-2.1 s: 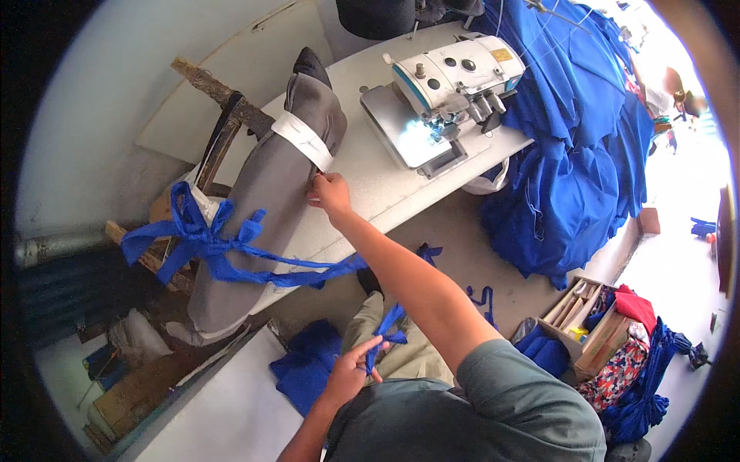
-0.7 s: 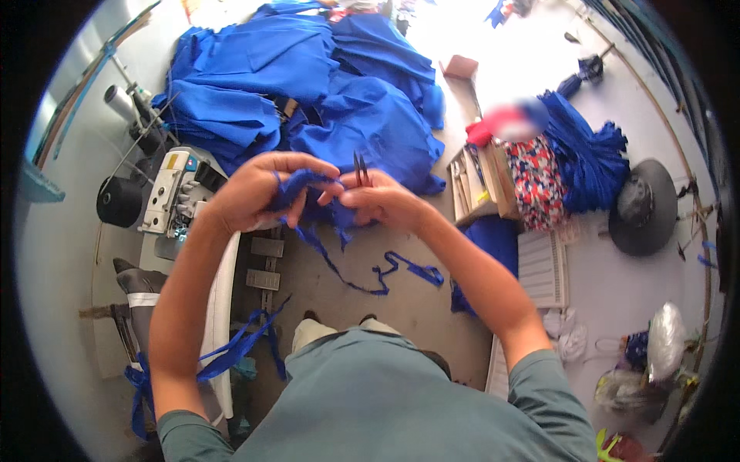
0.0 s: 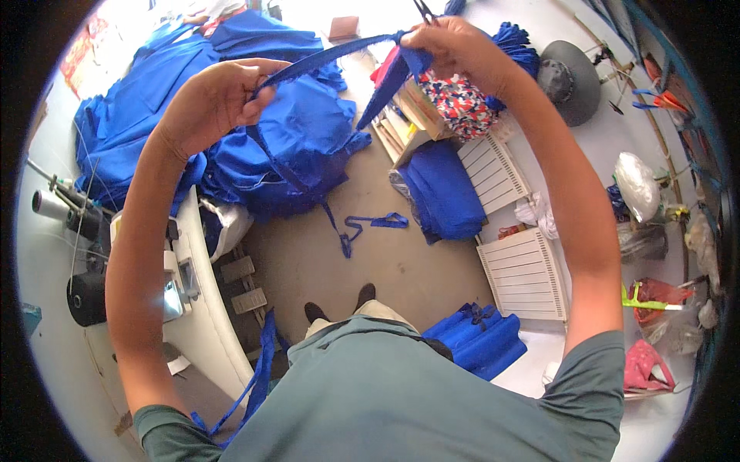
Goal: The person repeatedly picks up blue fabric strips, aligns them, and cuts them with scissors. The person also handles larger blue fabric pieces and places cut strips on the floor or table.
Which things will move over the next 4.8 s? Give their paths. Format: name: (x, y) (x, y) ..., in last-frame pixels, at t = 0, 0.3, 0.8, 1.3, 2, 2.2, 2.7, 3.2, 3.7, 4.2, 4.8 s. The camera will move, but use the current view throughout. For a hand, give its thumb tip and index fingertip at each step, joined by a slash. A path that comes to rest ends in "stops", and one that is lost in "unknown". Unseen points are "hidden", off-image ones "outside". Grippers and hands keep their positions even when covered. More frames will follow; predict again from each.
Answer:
small thread snips: (427, 14) (472, 66) (476, 108) (478, 138) (480, 168) (471, 165) (465, 159) (482, 174) (515, 174) (508, 162) (443, 132)
long blue fabric strip bunch: (324, 58) (385, 63) (454, 100) (460, 140) (456, 163) (463, 149) (464, 150) (470, 172) (497, 173) (489, 151) (433, 86)
left hand: (261, 71)/(288, 66) (339, 55)/(333, 76) (452, 93)/(439, 110) (466, 142)/(447, 152) (457, 143)/(453, 156) (467, 140)/(463, 143) (467, 143)/(462, 140) (479, 164)/(474, 166) (496, 156)/(488, 166) (494, 129)/(489, 138) outside
right hand: (405, 43)/(420, 50) (446, 78)/(465, 87) (467, 120)/(466, 125) (469, 148)/(468, 155) (483, 169)/(462, 182) (480, 163)/(461, 183) (476, 160)/(455, 181) (487, 165)/(477, 187) (523, 166)/(518, 191) (503, 154)/(481, 169) (421, 138)/(421, 146)

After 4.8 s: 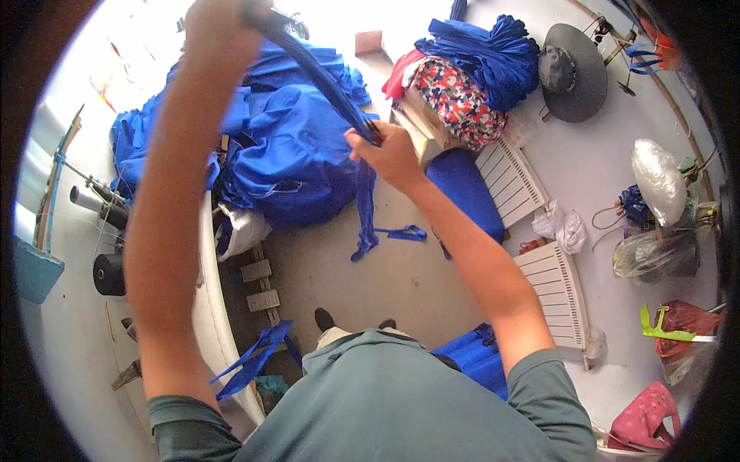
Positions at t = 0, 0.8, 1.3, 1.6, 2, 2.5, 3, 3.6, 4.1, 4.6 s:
small thread snips: (372, 129) (468, 178) (436, 166) (450, 183) (455, 191) (495, 150) (413, 151) (429, 109) (415, 117) (411, 124)
long blue fabric strip bunch: (327, 87) (316, 164) (398, 180) (384, 158) (354, 143) (350, 116) (395, 186) (400, 138) (384, 147) (379, 158)
left hand: outside (137, 119)/(140, 125) (379, 189)/(393, 181) (322, 130)/(339, 120) (246, 109)/(254, 97) (211, 120)/(214, 104) (391, 174)/(401, 164) (388, 139)/(388, 142) (399, 146)/(394, 155) (373, 154)/(391, 144)
right hand: (344, 138)/(352, 147) (452, 196)/(460, 202) (417, 192)/(422, 198) (431, 203)/(433, 210) (438, 206)/(438, 220) (472, 165)/(476, 179) (396, 178)/(413, 195) (410, 134)/(421, 141) (404, 143)/(413, 149) (391, 147)/(397, 147)

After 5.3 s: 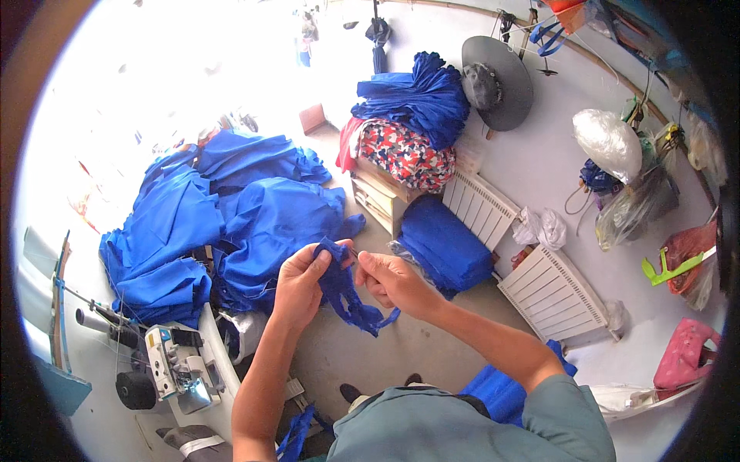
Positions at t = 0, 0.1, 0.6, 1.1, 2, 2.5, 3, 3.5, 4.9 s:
small thread snips: (357, 259) (362, 264) (359, 263) (361, 266) (364, 271) (345, 261) (329, 253) (351, 267) (396, 256)
long blue fabric strip bunch: (336, 268) (339, 269) (336, 269) (341, 275) (341, 286) (328, 283) (285, 200) (231, 220) (360, 267)
left hand: (328, 252)/(341, 245) (330, 252)/(343, 246) (328, 251)/(340, 245) (339, 260)/(350, 257) (341, 267)/(345, 266) (330, 257)/(331, 256) (247, 127)/(269, 115) (97, 135)/(90, 136) (334, 265)/(338, 252)

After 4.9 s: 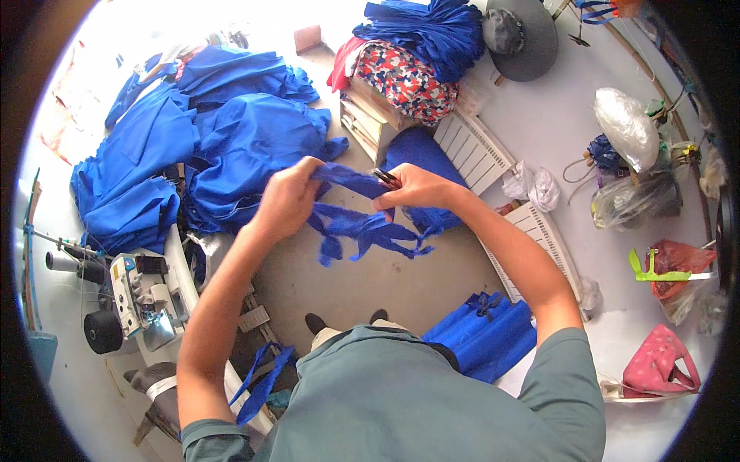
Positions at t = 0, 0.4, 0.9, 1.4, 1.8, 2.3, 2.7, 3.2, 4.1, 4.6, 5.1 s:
small thread snips: (386, 178) (390, 178) (352, 165) (378, 137) (365, 153) (330, 192) (321, 190) (319, 188) (321, 201) (323, 208) (316, 218)
long blue fabric strip bunch: (343, 185) (314, 186) (349, 205) (333, 151) (311, 169) (292, 177) (294, 174) (291, 174) (302, 193) (303, 188) (289, 198)
left hand: (313, 180)/(320, 166) (260, 184)/(263, 175) (347, 210)/(350, 179) (322, 163)/(331, 173) (290, 155)/(311, 169) (289, 160)/(302, 181) (289, 166)/(301, 186) (286, 167)/(296, 186) (295, 185)/(305, 202) (301, 193)/(309, 210) (290, 199)/(297, 213)
right hand: (376, 205)/(382, 208) (380, 203)/(393, 211) (338, 193)/(355, 201) (365, 158)/(359, 169) (344, 165)/(347, 174) (339, 185)/(329, 215) (330, 182)/(314, 213) (325, 184)/(310, 219) (326, 185)/(313, 210) (330, 200)/(323, 229) (325, 206)/(316, 231)

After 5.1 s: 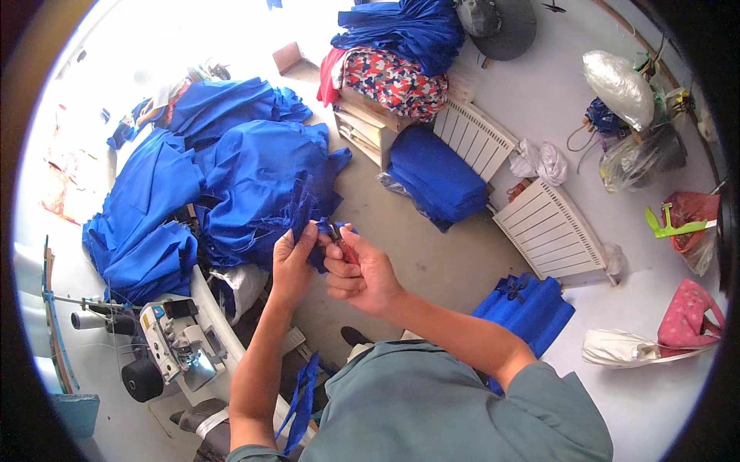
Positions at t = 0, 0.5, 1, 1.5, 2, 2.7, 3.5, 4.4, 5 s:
small thread snips: (340, 240) (302, 237) (278, 258) (242, 262) (296, 239) (298, 248) (397, 194) (445, 206) (429, 198)
long blue fabric strip bunch: (309, 225) (279, 222) (256, 241) (239, 246) (218, 255) (238, 245) (312, 120) (295, 168) (374, 216)
left hand: (310, 226)/(320, 238) (282, 229)/(293, 240) (254, 253)/(264, 254) (229, 258)/(236, 254) (200, 231)/(212, 246) (200, 215)/(211, 227) (327, 102)/(337, 121) (160, 125)/(170, 121) (351, 172)/(356, 180)
right hand: (346, 227)/(342, 253) (309, 229)/(306, 256) (278, 239)/(278, 267) (247, 248)/(249, 279) (276, 238)/(275, 248) (283, 250)/(288, 262) (378, 200)/(373, 195) (429, 213)/(434, 214) (411, 207)/(415, 214)

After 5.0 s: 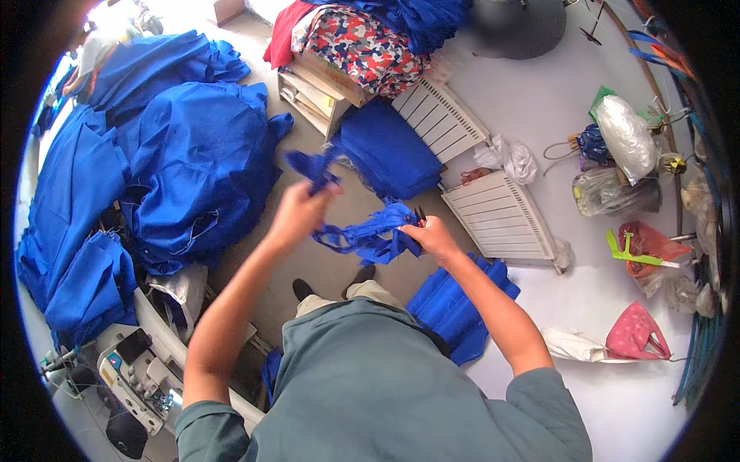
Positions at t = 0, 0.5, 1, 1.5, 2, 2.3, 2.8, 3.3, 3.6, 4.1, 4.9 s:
small thread snips: (421, 217) (456, 219) (484, 203) (469, 157) (480, 231) (463, 198) (416, 204) (341, 301) (307, 344) (237, 403) (320, 337)
long blue fabric strip bunch: (353, 231) (404, 219) (417, 187) (435, 138) (420, 143) (420, 143) hidden hidden hidden hidden hidden
short blue fabric strip: hidden hidden hidden (459, 149) (465, 218) (421, 198) (392, 265) (347, 346) (294, 421) (219, 448) (209, 420)
left hand: (335, 187)/(338, 194) (384, 177)/(383, 179) (396, 132)/(393, 141) (379, 108)/(376, 111) (396, 165)/(396, 165) (445, 213)/(444, 212) (384, 292)/(376, 288) (357, 400)/(354, 396) (327, 445)/(330, 439) (229, 458)/(234, 457) (179, 432)/(179, 433)
right hand: (401, 227)/(403, 234) (441, 228)/(442, 226) (469, 204)/(471, 207) (458, 154)/(462, 160) (469, 227)/(470, 235) (455, 198)/(450, 203) (407, 207)/(403, 216) (338, 292)/(349, 300) (312, 350)/(320, 352) (239, 411)/(248, 414) (318, 345)/(320, 347)

